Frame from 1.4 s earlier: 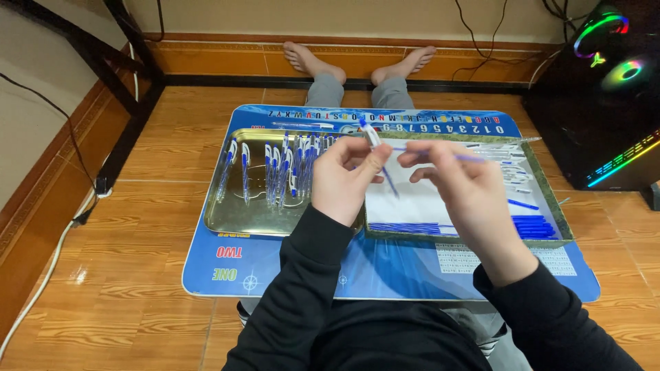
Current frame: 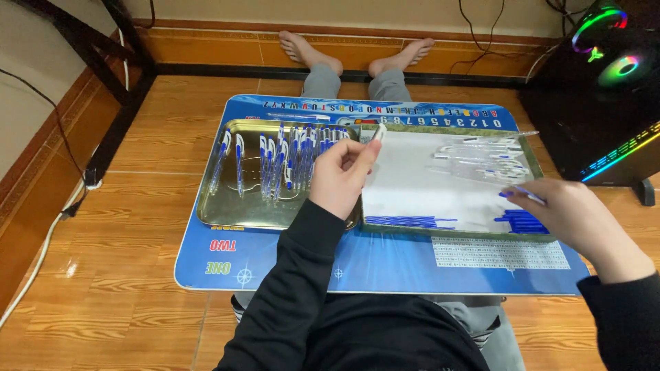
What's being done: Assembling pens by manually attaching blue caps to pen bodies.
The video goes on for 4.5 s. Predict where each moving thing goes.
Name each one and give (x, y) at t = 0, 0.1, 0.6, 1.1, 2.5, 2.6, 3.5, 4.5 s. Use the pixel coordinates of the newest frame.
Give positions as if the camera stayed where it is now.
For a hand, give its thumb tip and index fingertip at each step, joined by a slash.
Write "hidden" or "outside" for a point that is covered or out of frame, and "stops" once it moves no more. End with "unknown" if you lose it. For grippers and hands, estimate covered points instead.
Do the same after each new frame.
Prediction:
clear pen barrel with white clip: (373, 149) (375, 150) (372, 173) (415, 164) (479, 163) (476, 163) hidden hidden
thin blue ink refill: hidden hidden hidden (496, 170) (497, 154) (496, 154) (495, 158) (379, 145)
left hand: (378, 149)/(374, 163) (379, 150)/(375, 164) (375, 154)/(382, 139) (373, 161)/(372, 156) (360, 163)/(369, 147) (360, 163)/(369, 147) (362, 164)/(371, 150) (355, 158)/(363, 149)
right hand: (510, 200)/(517, 195) (518, 212)/(524, 209) (520, 222)/(528, 221) (437, 180)/(429, 154) (483, 157)/(491, 150) (483, 158)/(491, 151) (471, 170)/(476, 165) (369, 150)/(368, 166)

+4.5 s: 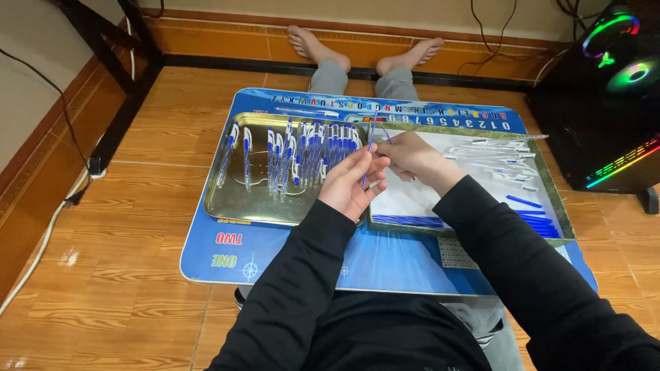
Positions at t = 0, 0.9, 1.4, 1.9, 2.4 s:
thin blue ink refill: (391, 141) (404, 134) (427, 138) (412, 191) (407, 195)
thin blue ink refill: (369, 153) (367, 165) (421, 165) (405, 210) hidden
right hand: (380, 146)/(379, 162) (387, 136)/(380, 152) (407, 154)/(401, 139) (400, 213)/(399, 209) (401, 218)/(396, 211)

